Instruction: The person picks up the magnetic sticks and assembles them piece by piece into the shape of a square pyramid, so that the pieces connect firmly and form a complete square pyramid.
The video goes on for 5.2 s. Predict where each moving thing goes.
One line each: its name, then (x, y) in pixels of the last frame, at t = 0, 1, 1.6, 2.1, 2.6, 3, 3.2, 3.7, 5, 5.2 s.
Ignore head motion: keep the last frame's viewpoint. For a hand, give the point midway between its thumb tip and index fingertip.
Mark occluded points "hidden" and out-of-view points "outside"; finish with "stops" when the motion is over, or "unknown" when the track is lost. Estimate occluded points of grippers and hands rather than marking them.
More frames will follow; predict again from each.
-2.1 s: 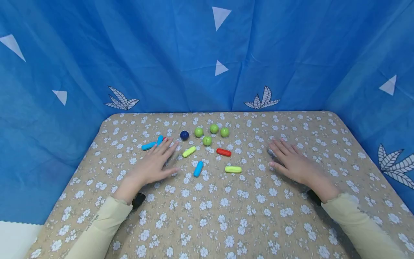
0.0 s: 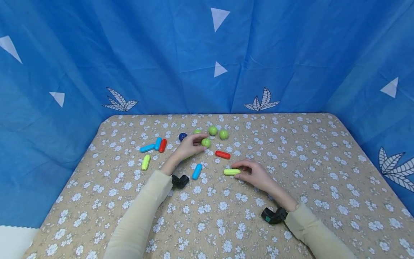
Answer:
green magnetic ball: (206, 143) (203, 157) (209, 175) (211, 177) (212, 177) (213, 177) (213, 176) (223, 184) (241, 178) (241, 177)
left hand: (206, 142) (205, 158) (212, 178) (212, 179) (213, 179) (213, 178) (215, 178) (217, 184) (196, 130) (198, 129)
right hand: (233, 173) (232, 174) (229, 179) (227, 180) (227, 179) (227, 178) (229, 175) (230, 171) (226, 177) (226, 179)

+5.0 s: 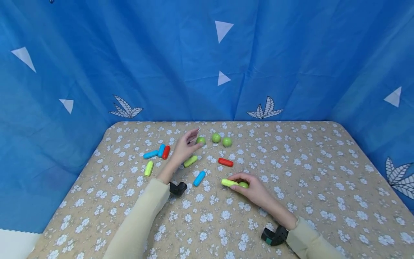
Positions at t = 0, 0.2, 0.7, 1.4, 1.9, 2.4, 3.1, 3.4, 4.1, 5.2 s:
green magnetic ball: (243, 186) (244, 184) (243, 184) (242, 184) (243, 183) (243, 183) (242, 182) (242, 187) (231, 201) (229, 201)
green magnetic ball: (201, 141) (201, 141) (201, 141) (200, 139) (203, 164) (211, 180) (214, 182) (215, 177) (223, 173) (225, 174)
left hand: (199, 136) (201, 135) (203, 142) (201, 138) (205, 165) (213, 182) (216, 183) (216, 179) (224, 173) (189, 159)
right hand: (229, 184) (229, 186) (229, 186) (229, 187) (229, 184) (229, 184) (232, 184) (239, 187) (230, 203) (228, 205)

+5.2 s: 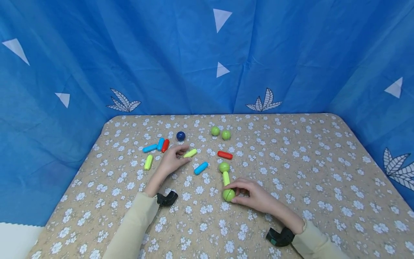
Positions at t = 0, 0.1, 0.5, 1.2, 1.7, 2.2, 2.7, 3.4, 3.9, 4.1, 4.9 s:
lime green magnetic stick: (190, 153) (190, 153) (189, 154) (200, 155) (210, 167) (211, 167) stops
left hand: (188, 153) (189, 154) (189, 154) (201, 158) (211, 170) (212, 168) (213, 169) (215, 170) (213, 169) (208, 151) (217, 132)
right hand: (227, 198) (228, 197) (228, 198) (228, 198) (228, 197) (228, 197) (231, 168) (223, 167) stops

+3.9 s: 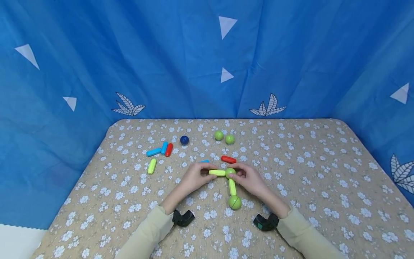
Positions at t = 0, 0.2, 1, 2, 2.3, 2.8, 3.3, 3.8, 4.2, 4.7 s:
green magnetic ball: (219, 135) (219, 135) (219, 136) (202, 166) (202, 170) (203, 173) (203, 172) (204, 172) (204, 172) (209, 171)
left hand: (217, 173) (212, 155) (220, 136) (204, 167) (203, 171) (204, 174) (203, 173) (203, 173) (201, 172) (200, 170)

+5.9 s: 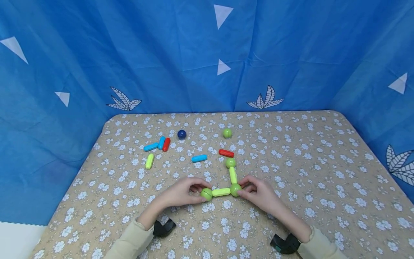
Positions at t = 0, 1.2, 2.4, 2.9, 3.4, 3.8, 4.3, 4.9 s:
blue magnetic stick: (151, 147) (151, 147) (153, 144) (197, 158) (215, 164) stops
left hand: (209, 196) (189, 170) (154, 143) (200, 159) (218, 165) (219, 164) (217, 126) (229, 136)
right hand: (237, 190) (231, 163) stops

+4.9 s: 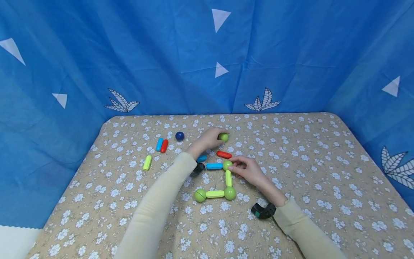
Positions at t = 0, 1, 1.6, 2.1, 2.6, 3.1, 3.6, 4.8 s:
green magnetic ball: (224, 137) (197, 163) (201, 166) stops
blue magnetic stick: (202, 158) (202, 158) (202, 158) (202, 158) (202, 158) (198, 156) (196, 175) (200, 181)
left hand: (227, 137) (199, 163) (201, 167) (201, 167) (194, 157) (198, 158) (194, 175) (197, 173)

